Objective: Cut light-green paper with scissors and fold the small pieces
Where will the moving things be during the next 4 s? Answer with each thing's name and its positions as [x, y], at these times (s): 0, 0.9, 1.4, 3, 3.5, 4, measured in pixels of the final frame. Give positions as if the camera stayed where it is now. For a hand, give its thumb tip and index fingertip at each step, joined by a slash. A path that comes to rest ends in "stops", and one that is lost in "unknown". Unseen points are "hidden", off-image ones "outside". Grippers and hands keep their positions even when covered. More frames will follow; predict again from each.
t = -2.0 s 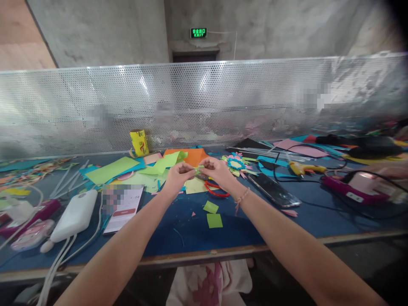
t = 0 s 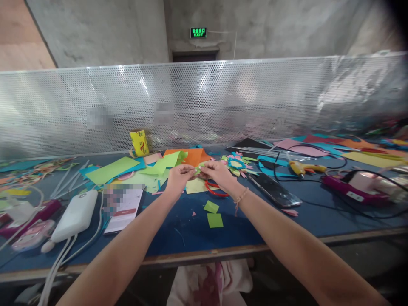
small light-green paper piece: [198, 170] [189, 167] [180, 159] [180, 161] stops
red-handled scissors: [212, 186] [209, 181] [208, 169] [202, 171] stops
left hand: [198, 170]/[195, 170] [193, 168]/[189, 164] [184, 159]/[181, 160] [183, 164]/[180, 159] [183, 162]/[178, 161] [185, 161]/[181, 165]
right hand: [198, 168]/[198, 173] [211, 186]/[213, 181] [200, 169]/[206, 170] [196, 171]/[202, 172] stops

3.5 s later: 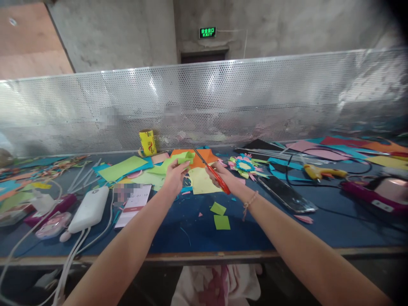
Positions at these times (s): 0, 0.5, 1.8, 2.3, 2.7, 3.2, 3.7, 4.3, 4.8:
small light-green paper piece: [187, 161] [188, 163] [189, 161] [189, 163] [198, 168] [203, 170] [203, 173] [203, 170] [203, 169]
red-handled scissors: [211, 171] [211, 171] [209, 174] [213, 172] [219, 188] stops
left hand: [190, 162]/[185, 161] [192, 161]/[188, 165] [189, 163]/[188, 169] [192, 163]/[191, 166] [199, 168]/[197, 166] [204, 172]/[200, 172] [204, 176]/[204, 177] [202, 172]/[201, 175] [202, 172]/[198, 170]
right hand: [205, 171]/[211, 171] [204, 172]/[211, 172] [206, 177]/[210, 180] [208, 176]/[215, 175] [207, 174]/[207, 174] [202, 172]/[207, 178] [202, 171]/[204, 175] [203, 170]/[205, 172] [204, 172]/[205, 169]

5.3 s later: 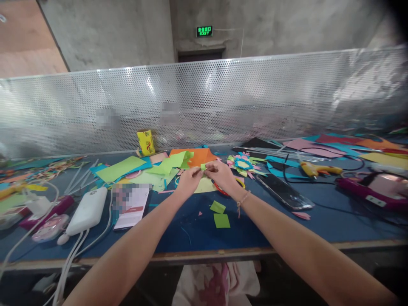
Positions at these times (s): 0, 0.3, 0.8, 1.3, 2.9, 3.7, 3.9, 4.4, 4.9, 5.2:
small light-green paper piece: [203, 167] [204, 171] [202, 168] [202, 170] [193, 165] [186, 158] stops
red-handled scissors: [218, 187] [218, 187] [218, 187] [218, 187] [218, 187] [208, 176] [205, 173] stops
left hand: [205, 172]/[207, 175] [206, 169]/[206, 174] [202, 172]/[204, 169] [199, 172]/[199, 168] [194, 165]/[188, 162] [186, 159]/[181, 158] [185, 159]/[180, 158] [188, 159]/[182, 159] [186, 159]/[180, 161] [187, 160]/[181, 164]
right hand: [204, 172]/[205, 170] [203, 174]/[202, 172] [205, 171]/[205, 166] [207, 171]/[207, 167] [210, 167]/[210, 159] unknown

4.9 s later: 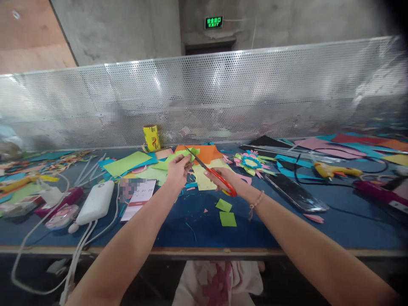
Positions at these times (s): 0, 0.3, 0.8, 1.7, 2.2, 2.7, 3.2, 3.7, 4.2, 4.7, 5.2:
small light-green paper piece: [191, 156] [191, 155] [194, 158] [194, 158] [195, 159] [193, 159] [191, 155] [190, 156] [190, 156] [201, 163] [209, 167]
red-handled scissors: [210, 170] [210, 171] [211, 170] [212, 170] [215, 169] [215, 170] [211, 171] [210, 172] [210, 168] [221, 181] [221, 181]
left hand: [192, 155]/[186, 158] [194, 157]/[187, 160] [196, 159]/[191, 161] [196, 158]/[191, 160] [196, 158]/[191, 159] [196, 159]/[190, 159] [193, 157]/[188, 157] [191, 158]/[186, 157] [189, 157]/[184, 159] [199, 163]/[198, 161] [208, 168]/[205, 167]

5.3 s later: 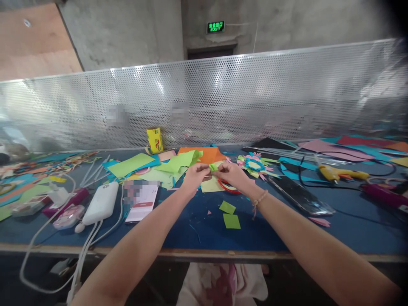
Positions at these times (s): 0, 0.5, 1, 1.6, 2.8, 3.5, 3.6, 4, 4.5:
small light-green paper piece: [214, 168] [211, 169] [213, 172] [213, 171] [198, 160] stops
red-handled scissors: [223, 184] [223, 184] [223, 184] [223, 184] [221, 172] stops
left hand: [213, 169]/[210, 169] [211, 172]/[211, 169] [211, 173]/[210, 169] [213, 176]/[210, 171] [200, 158]/[196, 162] stops
right hand: [210, 173]/[220, 176] [213, 173]/[215, 173] [217, 172]/[216, 168] [214, 171]/[212, 170] [212, 176]/[219, 178] [209, 177]/[216, 183] [209, 177]/[216, 182] [209, 177]/[217, 182] [209, 175]/[223, 181]

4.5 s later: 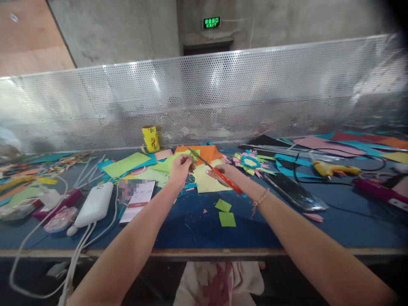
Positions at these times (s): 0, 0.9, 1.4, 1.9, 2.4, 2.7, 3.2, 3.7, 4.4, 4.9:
left hand: [193, 158]/[192, 158] [196, 156]/[194, 158] [196, 156]/[194, 158] [194, 156]/[192, 158] [190, 156]/[184, 155] [192, 156]/[186, 155] [195, 156]/[188, 157] stops

